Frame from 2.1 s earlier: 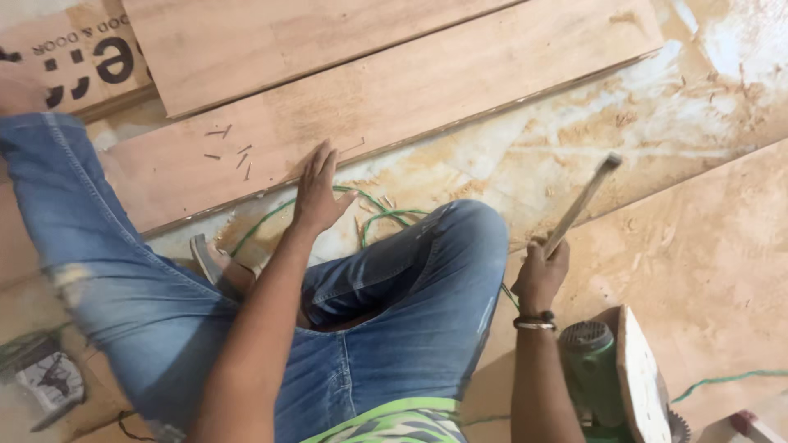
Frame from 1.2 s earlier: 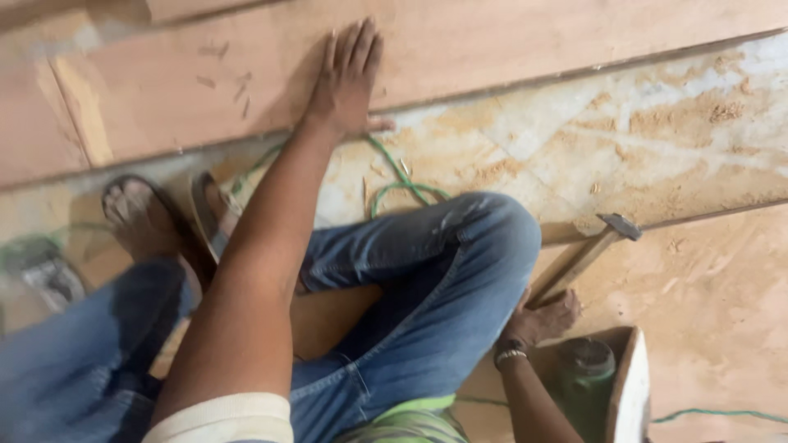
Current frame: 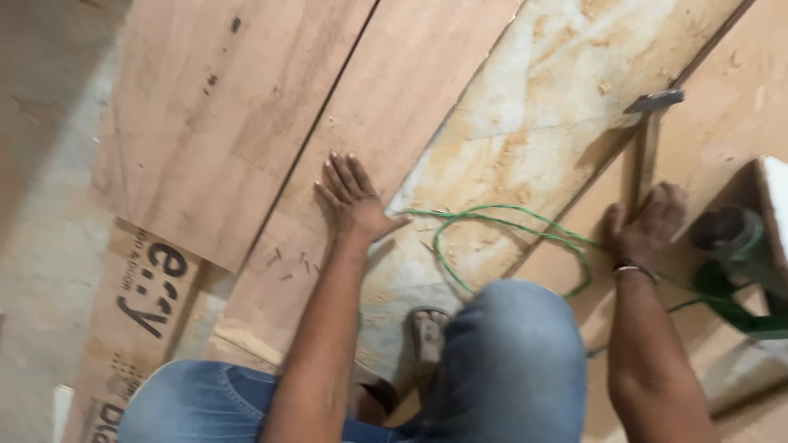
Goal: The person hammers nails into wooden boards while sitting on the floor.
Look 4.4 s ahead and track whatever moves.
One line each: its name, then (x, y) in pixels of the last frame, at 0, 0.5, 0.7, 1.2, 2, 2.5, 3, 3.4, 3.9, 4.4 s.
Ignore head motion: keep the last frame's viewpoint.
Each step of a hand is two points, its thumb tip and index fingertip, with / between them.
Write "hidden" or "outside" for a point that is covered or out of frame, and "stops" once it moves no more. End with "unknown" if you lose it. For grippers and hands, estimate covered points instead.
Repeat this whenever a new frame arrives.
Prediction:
wooden-handled hammer: (648, 148) (574, 193) (486, 174) (497, 120) (470, 208) (416, 242) (417, 237) (427, 233) (482, 289) (436, 226)
left hand: (412, 219)/(350, 155) (401, 229)/(361, 162) (399, 231)/(361, 164) (399, 231)/(362, 164) (392, 210)/(363, 160) (398, 212)/(343, 165) (391, 204)/(349, 163) (382, 201)/(347, 166) (395, 210)/(350, 165) (395, 211)/(351, 167)
right hand: (620, 210)/(655, 190) (550, 224)/(530, 223) (482, 198)/(463, 194) (486, 147)/(469, 144) (457, 256)/(455, 251) (421, 290)/(427, 282) (433, 280)/(433, 277) (440, 277)/(441, 279) (433, 282)/(433, 283) (439, 279)/(440, 275)

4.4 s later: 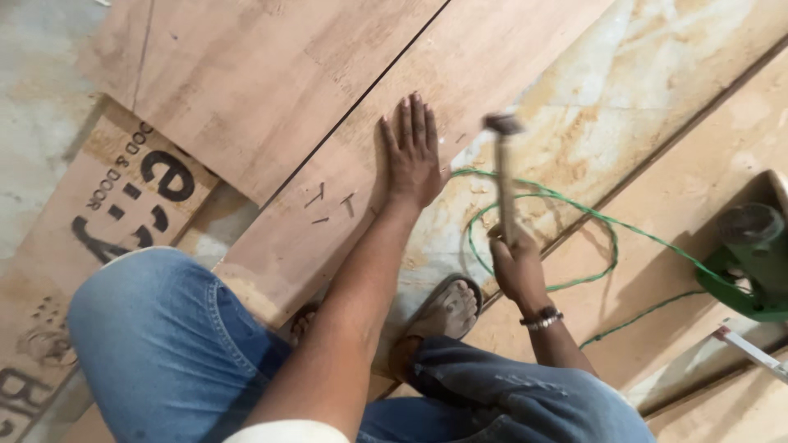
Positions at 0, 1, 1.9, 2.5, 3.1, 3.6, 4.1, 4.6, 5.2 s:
wooden-handled hammer: (505, 185) (558, 158) (520, 196) (539, 168) (523, 172) stops
bunch of small nails: (331, 204) (331, 204) (331, 204) (331, 204) (331, 204) (331, 204) (329, 198) (332, 208) (349, 206)
left hand: (454, 165)/(424, 105) (455, 168)/(427, 107) (455, 171)/(428, 101) (305, 212)/(296, 211) (304, 200)/(302, 200) (319, 206)/(308, 200) (326, 199)/(331, 196) (343, 204)/(334, 206) (345, 201)/(352, 191)
right hand: (496, 242)/(495, 238) (530, 228)/(521, 224) (489, 246)/(481, 244) (505, 210)/(514, 206) (390, 238)/(398, 228) (391, 231)/(397, 227) (416, 225)/(418, 219) (360, 184)/(360, 177) (371, 208)/(376, 204)

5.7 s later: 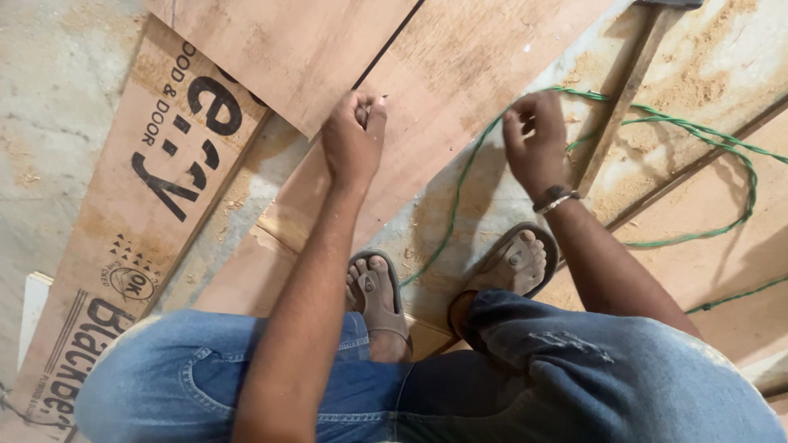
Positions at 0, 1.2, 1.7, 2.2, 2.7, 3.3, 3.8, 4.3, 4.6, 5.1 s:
bunch of small nails: (364, 113) (406, 135) (402, 132) (402, 129) (416, 129) (452, 126) (458, 122) (438, 124) (428, 117) (470, 117)
left hand: (382, 105)/(378, 110) (407, 128)/(414, 130) (404, 107)/(414, 125) (390, 94)/(400, 130) (410, 94)/(415, 122) (440, 87)/(448, 109) (449, 86)/(453, 107) (423, 91)/(434, 108) (415, 83)/(425, 100) (465, 90)/(476, 104)
right hand: (507, 113)/(514, 113) (481, 146)/(499, 125) (478, 134)/(495, 114) (484, 129)/(507, 109) (486, 127)/(499, 124) (489, 125)/(510, 102) (488, 126)/(500, 121) (494, 124)/(502, 116) (495, 139)/(490, 126) (512, 140)/(515, 137)

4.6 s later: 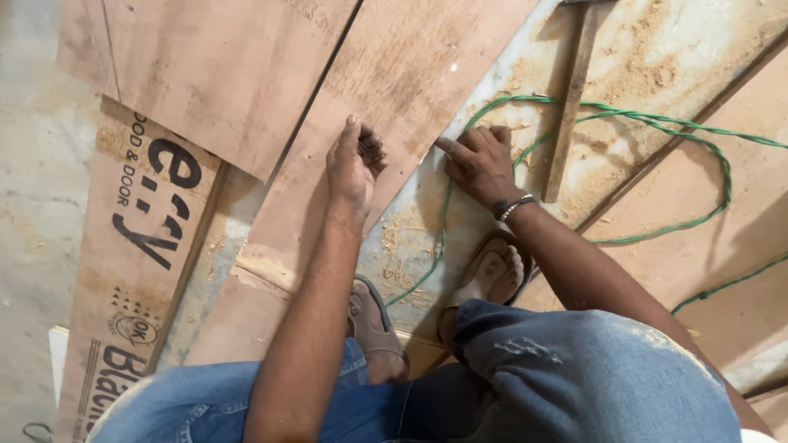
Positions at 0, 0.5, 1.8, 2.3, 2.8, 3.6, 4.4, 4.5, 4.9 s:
wooden-handled hammer: (575, 89) (575, 89) (593, 62) (596, 71) (638, 100) (581, 17) (625, 40) (669, 43) (695, 44)
bunch of small nails: (368, 150) (407, 145) outside outside stops
left hand: (352, 118)/(368, 132) (398, 121)/(415, 130) outside outside outside outside outside outside outside
right hand: (449, 156)/(440, 146) (459, 159)/(460, 156) (581, 80)/(610, 56) (582, 82)/(609, 57) (648, 66)/(636, 61) (599, 12)/(573, 2) (619, 36)/(613, 31) (648, 38)/(655, 37) (665, 43)/(680, 34)

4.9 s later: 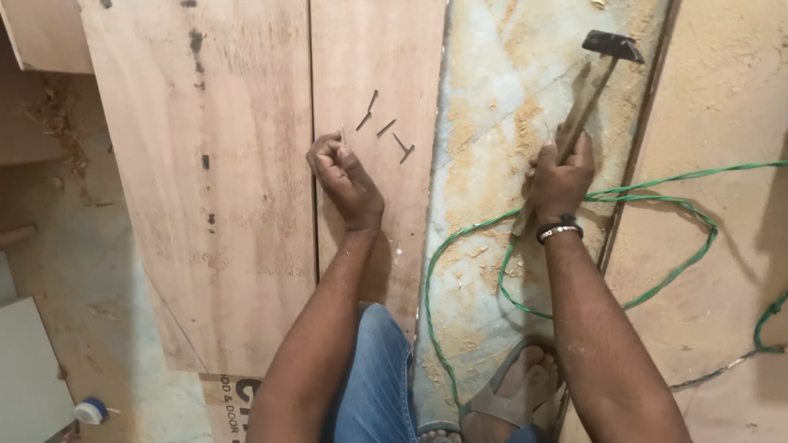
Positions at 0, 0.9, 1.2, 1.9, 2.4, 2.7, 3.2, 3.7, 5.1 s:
wooden-handled hammer: (575, 128) (578, 121) (577, 118) (548, 137) (481, 128) (496, 123) (482, 169) (491, 167) (529, 136)
small steel nail: (342, 138) (415, 62) (419, 70) (433, 70) (433, 64) (433, 67) (433, 70) (422, 71) hidden
left hand: (347, 149)/(349, 149) (410, 72)/(409, 50) (423, 65)/(427, 55) (436, 65)/(425, 62) (437, 65)/(424, 67) (436, 65)/(423, 69) (438, 66)/(423, 66) (435, 142)/(385, 110) (421, 175)/(387, 150)
right hand: (548, 143)/(557, 129) (548, 144)/(557, 127) (547, 144)/(556, 127) (524, 167)/(538, 143) (471, 176)/(489, 135) (469, 177)/(486, 138) (472, 214)/(469, 200) (475, 213)/(471, 208) (515, 186)/(515, 178)

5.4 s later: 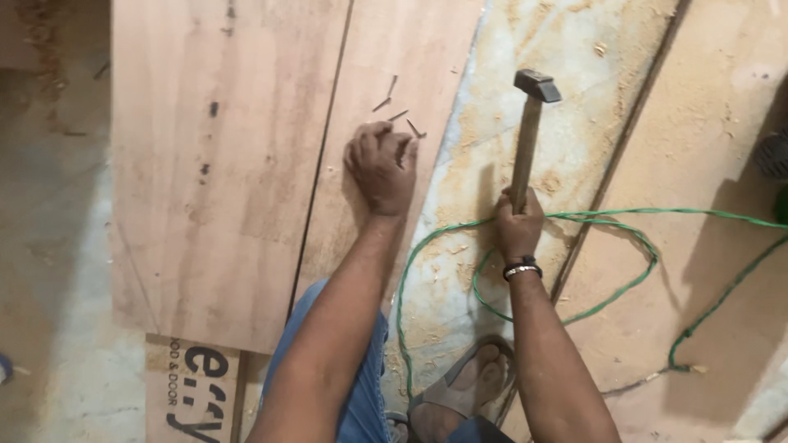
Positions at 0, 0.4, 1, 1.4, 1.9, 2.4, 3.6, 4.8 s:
wooden-handled hammer: (524, 158) (522, 153) (520, 154) (518, 153) (521, 151) (503, 130) (526, 87) (570, 73)
small steel nail: (419, 137) (416, 127) (452, 71) (452, 65) (453, 63) (454, 59) stops
left hand: (416, 144)/(403, 135) (422, 138)/(409, 133) (451, 82)/(448, 64) (455, 61)/(453, 57) (455, 58)/(453, 54) (454, 61)/(452, 54) (445, 157)/(425, 122) (445, 157)/(428, 121)
right hand: (505, 195)/(506, 190) (505, 193)/(506, 189) (504, 194)/(506, 189) (503, 194)/(506, 189) (503, 197)/(505, 190) (484, 201)/(498, 179) (500, 180)/(502, 156) (553, 140)/(536, 124)

